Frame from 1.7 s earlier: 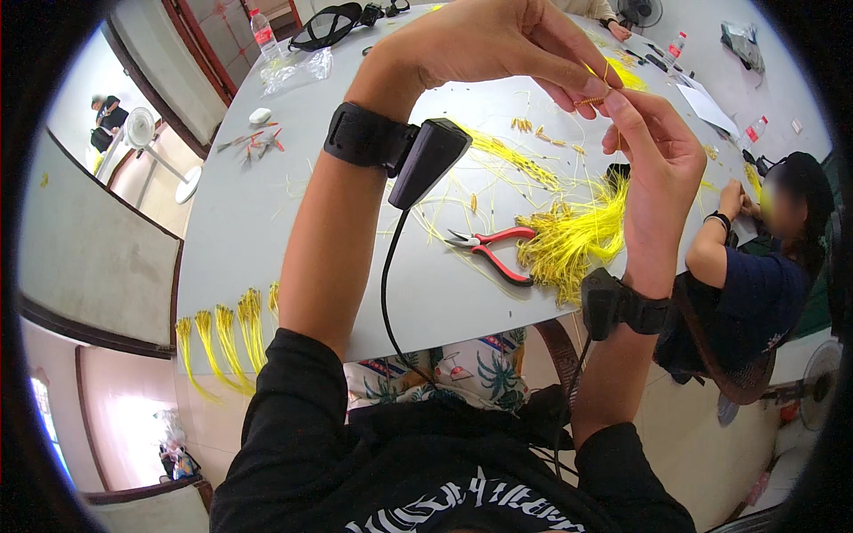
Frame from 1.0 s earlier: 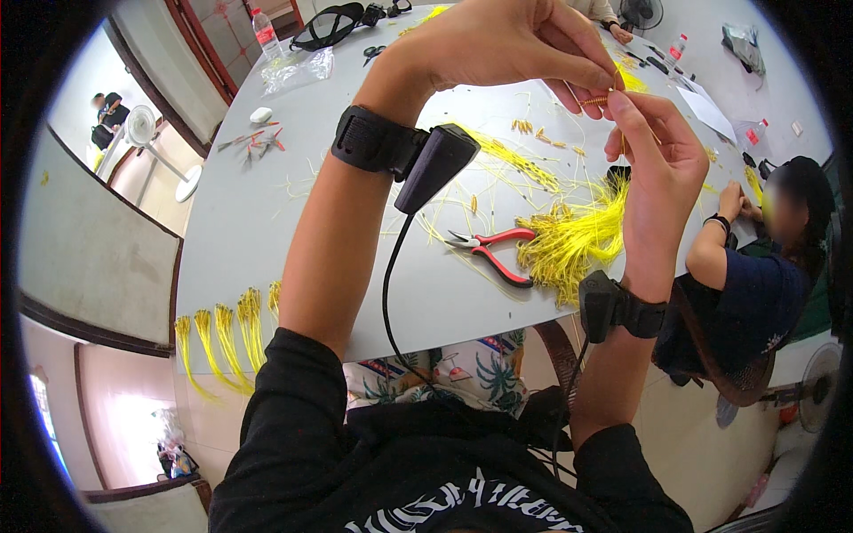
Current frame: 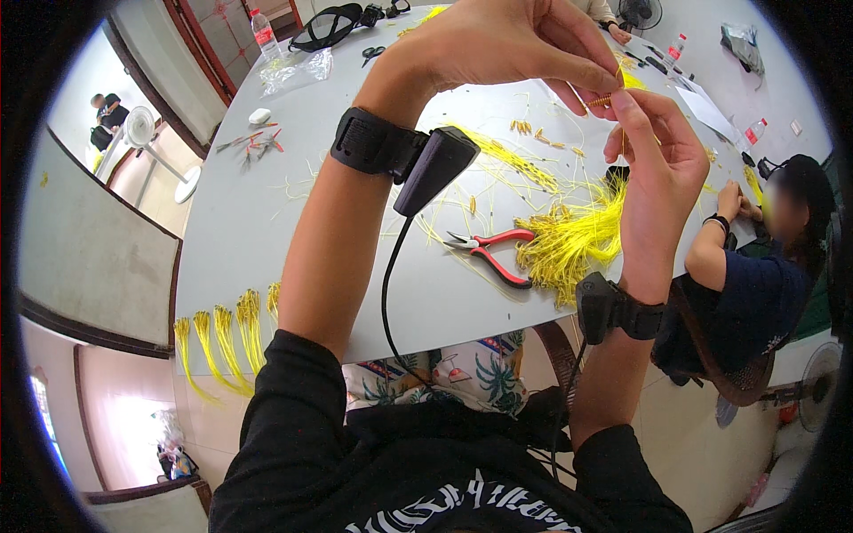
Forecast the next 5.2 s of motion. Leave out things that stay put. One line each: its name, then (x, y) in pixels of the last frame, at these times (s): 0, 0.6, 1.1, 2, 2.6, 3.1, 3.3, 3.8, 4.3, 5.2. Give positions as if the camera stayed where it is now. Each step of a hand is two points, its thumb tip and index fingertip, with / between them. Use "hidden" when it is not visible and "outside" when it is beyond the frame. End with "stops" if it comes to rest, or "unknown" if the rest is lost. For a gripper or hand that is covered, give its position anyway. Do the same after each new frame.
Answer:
yellow cord with gold coil fitting: (602, 100) (603, 100) (603, 100) (603, 98) (609, 101) (624, 98) (627, 102) (594, 95) (588, 101) (618, 111)
left hand: (611, 81)/(613, 80) (612, 82)/(616, 78) (614, 81)/(619, 77) (614, 78)/(619, 71) (631, 74)/(621, 71) (634, 68)/(618, 55) (641, 68)/(629, 56) (612, 19)/(602, 32) (626, 43)/(627, 54) (621, 62)/(628, 44)
right hand: (621, 97)/(618, 88) (622, 96)/(618, 88) (622, 96)/(617, 90) (623, 95)/(618, 88) (617, 96)/(615, 91) (621, 98)/(623, 103) (631, 99)/(634, 109) (608, 95)/(606, 98) (602, 101)/(600, 103) (643, 98)/(645, 76)

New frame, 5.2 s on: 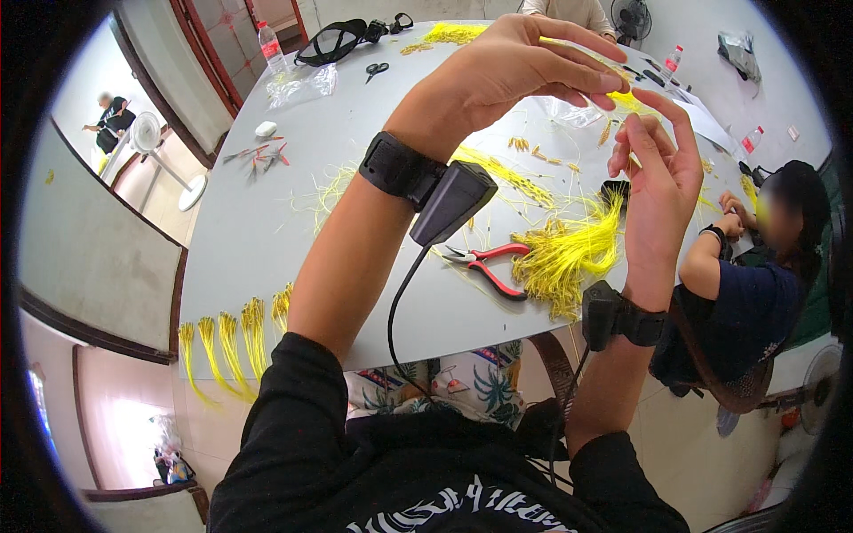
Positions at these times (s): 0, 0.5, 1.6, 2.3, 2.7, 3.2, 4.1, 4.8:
yellow cord with gold coil fitting: (608, 128) (601, 137) (616, 118) (598, 134) (604, 141) (580, 125) (597, 138) (626, 129)
left hand: (610, 81)/(618, 63) (620, 118)/(630, 96) (613, 100)/(615, 79) (616, 111)/(611, 93) (624, 125)/(619, 96) (599, 104)/(590, 82) (608, 107)/(604, 84) (618, 74)/(642, 64)
right hand: (632, 115)/(634, 93) (633, 117)/(639, 94) (626, 113)/(656, 105) (617, 119)/(626, 92) (644, 122)/(636, 114) (698, 139)/(684, 122) (629, 112)/(623, 107) (654, 107)/(644, 101)

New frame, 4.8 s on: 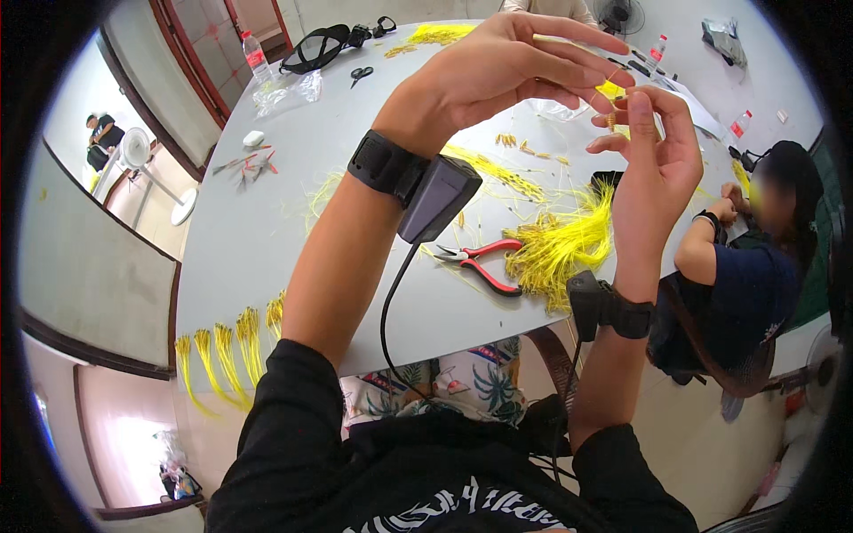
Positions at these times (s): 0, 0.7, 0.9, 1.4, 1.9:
yellow cord with gold coil fitting: (612, 117) (606, 116) (586, 97) stops
left hand: (601, 62)/(624, 51) (598, 82)/(618, 64) (591, 69)/(607, 47) (591, 76)/(607, 54) (577, 59)/(587, 44)
right hand: (639, 93)/(628, 88) (620, 99)/(623, 71) (609, 101)/(616, 71) (572, 104)/(603, 70) (578, 112)/(604, 71)

